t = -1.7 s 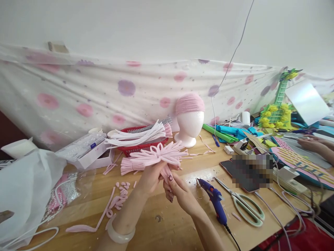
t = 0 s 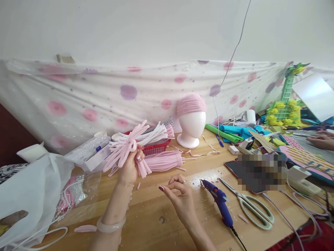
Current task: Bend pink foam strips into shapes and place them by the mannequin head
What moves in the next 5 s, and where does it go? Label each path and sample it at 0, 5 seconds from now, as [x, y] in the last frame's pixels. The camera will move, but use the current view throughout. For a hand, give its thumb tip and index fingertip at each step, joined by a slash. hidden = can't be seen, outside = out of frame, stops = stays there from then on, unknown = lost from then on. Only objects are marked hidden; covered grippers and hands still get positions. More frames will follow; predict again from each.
right hand: [162, 185]/[166, 193] [174, 231]/[168, 228]

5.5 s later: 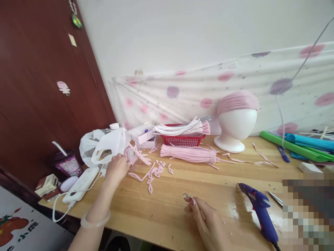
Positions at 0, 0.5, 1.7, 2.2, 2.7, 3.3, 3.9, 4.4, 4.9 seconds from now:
pink looped strip flower: [135, 153] [137, 161] [181, 162] hidden hidden [271, 134] stops
tied bundle of pink strips: [188, 154] [188, 154] [188, 154] [188, 154] [188, 154] [188, 154] [185, 167] stops
loose bunch of pink strips: hidden hidden hidden hidden hidden [191, 148] [190, 154] stops
right hand: [190, 201]/[184, 204] [160, 187]/[151, 185] [185, 176]/[183, 174] unknown

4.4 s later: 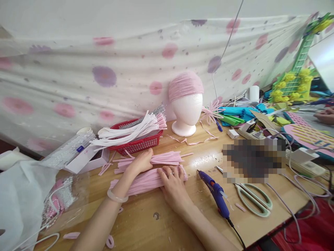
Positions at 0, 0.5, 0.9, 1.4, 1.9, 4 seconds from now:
tied bundle of pink strips: [150, 181] [148, 181] [148, 175] [144, 169] [140, 162] [140, 162]
loose bunch of pink strips: [152, 160] [151, 160] [142, 142] [131, 172] [157, 215] [168, 226]
left hand: [156, 162]/[155, 157] [157, 161]/[156, 156] [144, 151]/[146, 147] [138, 178]/[141, 165] [158, 184]/[166, 181] [175, 236]/[180, 237]
right hand: [165, 182]/[158, 171] [164, 182]/[158, 170] [165, 175]/[158, 166] [153, 170]/[149, 170] [160, 189]/[154, 182] [154, 199]/[155, 195]

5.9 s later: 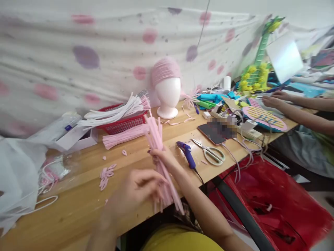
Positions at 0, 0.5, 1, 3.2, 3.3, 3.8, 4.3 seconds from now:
loose bunch of pink strips: [162, 164] [162, 165] [162, 167] [141, 174] [144, 175] [149, 179] [140, 171]
pile of small pink loops: [107, 175] [107, 175] [107, 175] [107, 175] [107, 175] [107, 175] [116, 156]
left hand: [164, 181]/[170, 184] [146, 161]/[145, 162] [168, 170]/[166, 169] [147, 167]/[143, 163] [147, 169]/[142, 160] [106, 193]/[87, 184] [126, 162]/[130, 153]

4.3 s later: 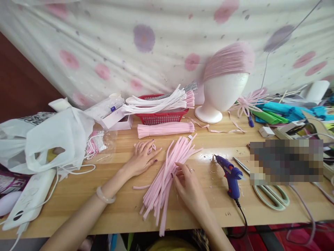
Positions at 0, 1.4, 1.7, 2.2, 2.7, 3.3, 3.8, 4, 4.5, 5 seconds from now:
loose bunch of pink strips: [167, 174] [157, 174] [156, 177] [157, 176] [157, 178] [159, 176] [158, 176] [159, 177] [156, 179] [155, 180]
pile of small pink loops: [146, 148] [131, 147] stops
left hand: [153, 158]/[159, 149] [131, 197]/[131, 187] [125, 188]/[129, 177] [138, 197]/[138, 190] [131, 187]/[135, 185] [131, 188]/[137, 186] [133, 187]/[138, 188] [134, 184]/[139, 182] [133, 190]/[137, 188] [132, 191]/[136, 194]
right hand: [176, 175]/[174, 165] [157, 165]/[151, 167] [150, 173]/[148, 176] [156, 168]/[151, 171] [150, 172]/[149, 177] [150, 175]/[143, 180] [147, 177]/[141, 178] [148, 174]/[146, 177] [149, 174]/[149, 178] [148, 179]/[143, 177]

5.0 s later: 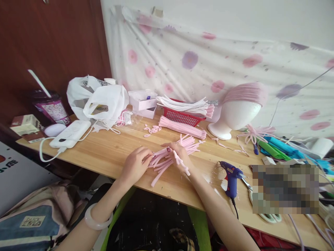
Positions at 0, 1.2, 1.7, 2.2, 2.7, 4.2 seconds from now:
left hand: [150, 156]/[152, 159] [156, 148]/[158, 147] [151, 156]/[153, 160] [153, 166]/[155, 166] [149, 153]/[154, 155] [180, 166]/[173, 147]
right hand: [167, 149]/[161, 150] [164, 153]/[162, 152] [162, 155]/[158, 151] unknown

